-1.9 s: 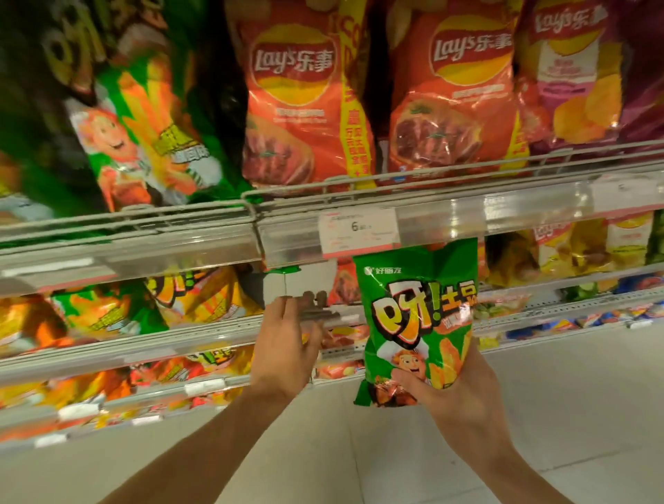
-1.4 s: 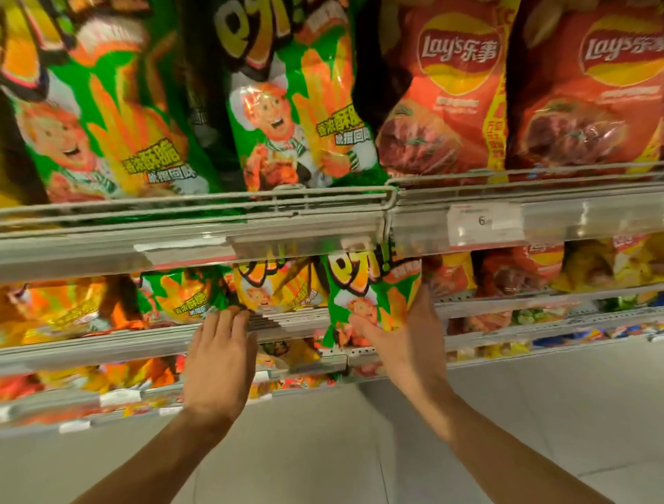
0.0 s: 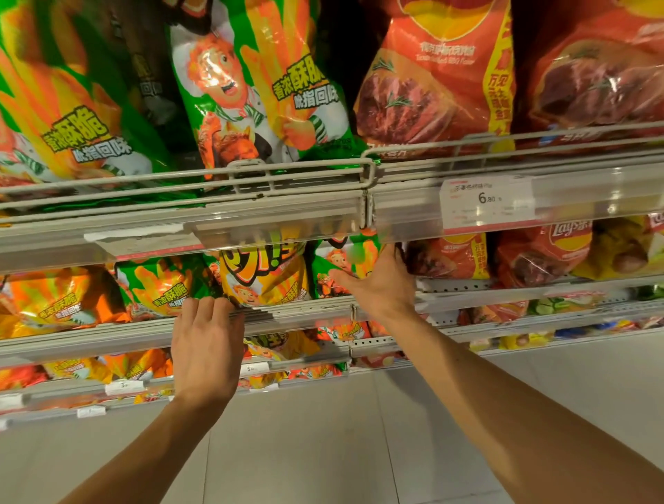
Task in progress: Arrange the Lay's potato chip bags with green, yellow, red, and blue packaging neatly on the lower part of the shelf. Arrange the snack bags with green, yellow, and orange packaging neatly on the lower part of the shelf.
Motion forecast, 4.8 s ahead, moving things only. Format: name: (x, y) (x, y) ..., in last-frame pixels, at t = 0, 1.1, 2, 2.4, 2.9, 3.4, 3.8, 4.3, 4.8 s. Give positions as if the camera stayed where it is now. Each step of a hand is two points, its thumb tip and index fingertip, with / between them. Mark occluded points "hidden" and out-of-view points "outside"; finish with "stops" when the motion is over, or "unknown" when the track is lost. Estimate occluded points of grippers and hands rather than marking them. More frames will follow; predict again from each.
yellow potato stick bag: (261, 272) (258, 274) (234, 279) (255, 321) (357, 340) (341, 357) (202, 394) (85, 337) (108, 285)
green potato stick bag: (164, 285) (164, 288) (153, 288) (175, 287) (229, 278) (248, 272) (266, 275) stops
left hand: (230, 321)/(222, 322) (157, 294)/(120, 274) (134, 271)/(134, 296) (164, 278)/(147, 290) (241, 283)/(198, 263) (280, 286)/(238, 265) (129, 333)/(124, 319) (1, 350)/(1, 346) (5, 349)/outside
right hand: (328, 270)/(378, 243) (219, 299)/(290, 248) (212, 276)/(269, 243) (224, 347)/(280, 298) (322, 382)/(369, 344) (309, 406)/(361, 344) (165, 454)/(244, 381) (67, 375)/(150, 319) (100, 279)/(167, 255)

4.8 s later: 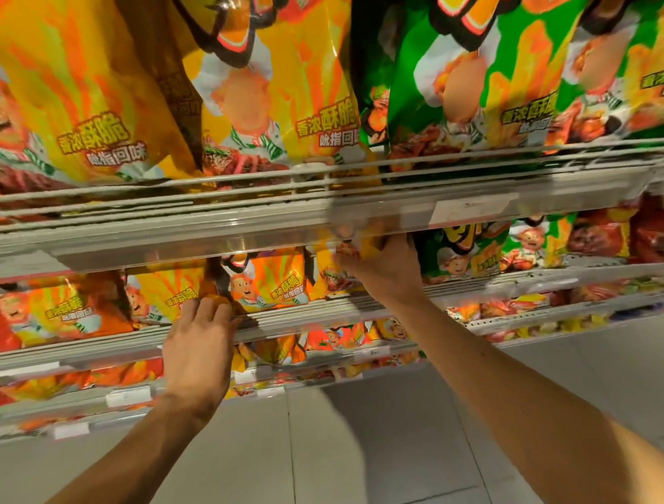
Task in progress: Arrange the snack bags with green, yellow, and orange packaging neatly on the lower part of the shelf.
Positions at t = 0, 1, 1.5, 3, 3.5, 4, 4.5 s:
orange potato stick bag: (267, 280) (267, 280) (267, 280) (264, 291) (324, 323) (406, 324) (344, 337)
yellow potato stick bag: (168, 293) (168, 293) (168, 293) (159, 294) (229, 281) (265, 277) (265, 278)
left hand: (229, 326)/(221, 326) (235, 347)/(226, 316) (143, 317)/(125, 297) (155, 284)/(138, 299) (242, 273)/(202, 268) (282, 283)/(247, 272) (248, 335)/(221, 297)
right hand: (330, 256)/(369, 236) (342, 284)/(391, 255) (255, 305)/(299, 269) (229, 296)/(299, 256) (297, 375)/(354, 306) (373, 378)/(427, 325) (303, 394)/(377, 334)

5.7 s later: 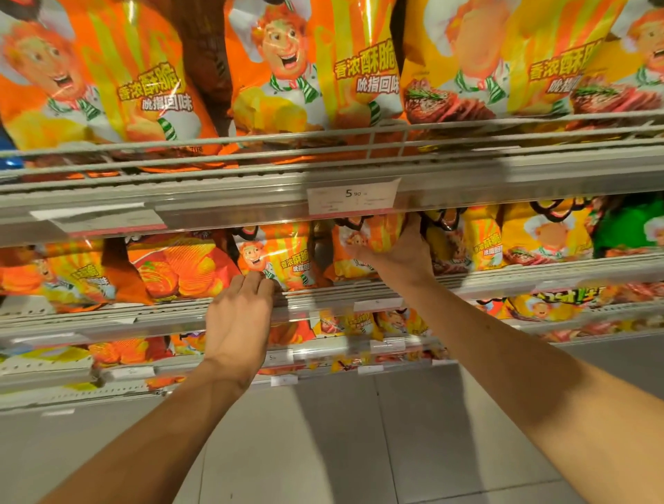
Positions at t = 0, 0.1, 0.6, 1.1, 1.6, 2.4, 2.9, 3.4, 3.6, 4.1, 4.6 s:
left hand: (249, 321)/(260, 304) (253, 317)/(260, 303) (258, 323)/(267, 289) (215, 336)/(202, 315) (167, 285)/(144, 257) (189, 253)/(184, 244) (179, 255)/(179, 252) (172, 259)/(168, 260) (159, 273)/(158, 265) (67, 302)/(50, 302) (84, 279)/(57, 259)
right hand: (345, 244)/(400, 211) (344, 251)/(397, 216) (348, 262)/(392, 235) (364, 306)/(380, 292) (256, 264)/(277, 244) (241, 255)/(294, 220) (235, 246)/(272, 246) (247, 252)/(287, 224) (264, 254)/(301, 229) (181, 274)/(213, 239) (139, 257)/(203, 243)

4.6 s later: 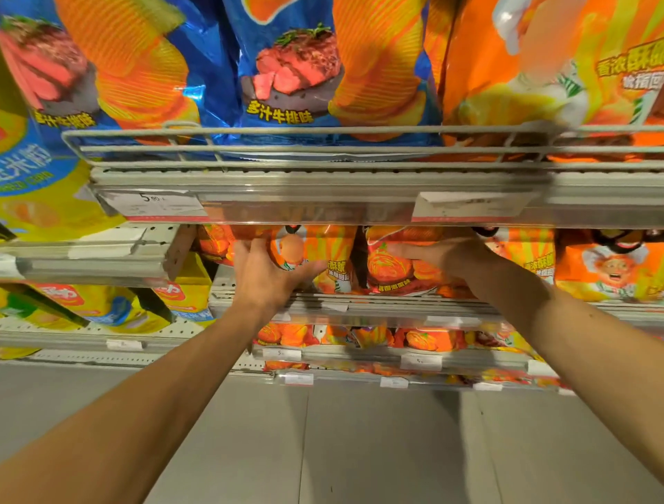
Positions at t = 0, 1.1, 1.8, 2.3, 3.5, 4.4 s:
red ridged chip bag: (413, 260) (421, 263) (320, 249) (336, 232) (312, 246) (312, 246)
orange potato stick bag: (314, 260) (290, 273) (233, 345) (289, 330) (417, 259) (411, 232)
left hand: (328, 262)/(281, 238) (295, 261)/(267, 246) (230, 383)/(224, 343) (290, 365)/(276, 327) (415, 252)/(412, 251) (381, 370)/(376, 358)
right hand: (382, 246)/(410, 237) (407, 244)/(426, 237) (302, 249)/(323, 254) (342, 260)/(360, 250) (521, 294)/(506, 307) (484, 338)/(477, 353)

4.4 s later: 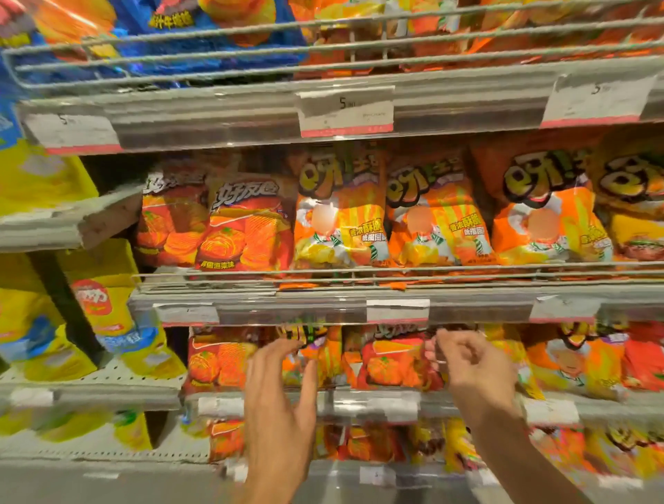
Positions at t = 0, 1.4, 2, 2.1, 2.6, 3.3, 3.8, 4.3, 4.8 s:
orange potato stick bag: (309, 353) (308, 352) (311, 350) (315, 349) (395, 348) (409, 347) stops
red ridged chip bag: (392, 358) (395, 345) (398, 346) (404, 345) (484, 373) (371, 389) (314, 330) (307, 333) (300, 335)
left hand: (312, 361)/(305, 344) (323, 376)/(288, 338) (327, 367)/(296, 341) (334, 365)/(301, 336) (417, 370)/(380, 346) (275, 413)/(275, 395) (268, 427)/(262, 400) (278, 435)/(267, 399) (332, 422)/(321, 405)
right hand: (438, 331)/(432, 348) (372, 374)/(421, 333) (380, 356)/(414, 341) (389, 353)/(424, 340) (464, 408)/(490, 384) (352, 445)/(384, 402) (293, 345)/(340, 331) (280, 370)/(336, 343) (376, 403)/(374, 392)

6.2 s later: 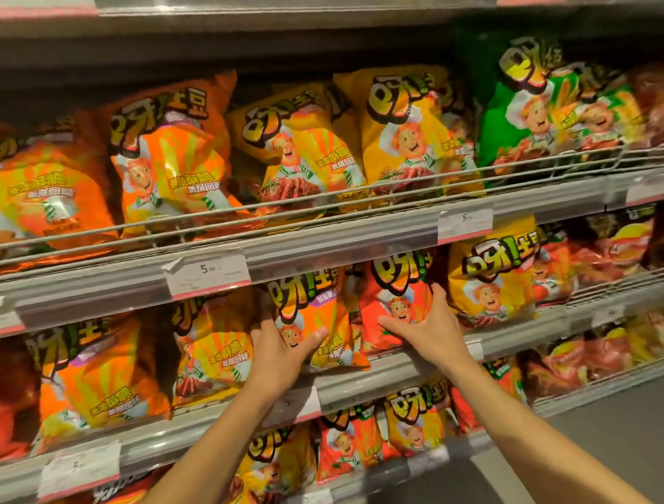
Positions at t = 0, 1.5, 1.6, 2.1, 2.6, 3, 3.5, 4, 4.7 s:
red potato stick bag: (399, 299) (399, 300) (399, 300) (399, 300) (400, 297) (398, 295) (424, 284) (473, 276) (495, 273)
yellow potato stick bag: (494, 275) (494, 275) (494, 275) (494, 275) (490, 272) (504, 272) (567, 296) (608, 321) (627, 334)
left hand: (323, 329)/(289, 327) (408, 361)/(393, 318) (428, 364)/(416, 324) (432, 338)/(378, 300) (435, 314)/(382, 300) (433, 307)/(370, 293) (458, 293)/(406, 291) (511, 297)/(457, 276) (529, 296)/(476, 284)
right hand: (378, 318)/(431, 281) (459, 340)/(474, 322) (482, 341)/(496, 327) (491, 307)/(527, 279) (482, 300)/(495, 270) (500, 286)/(508, 268) (562, 316)/(566, 305) (601, 345)/(600, 329) (625, 364)/(625, 337)

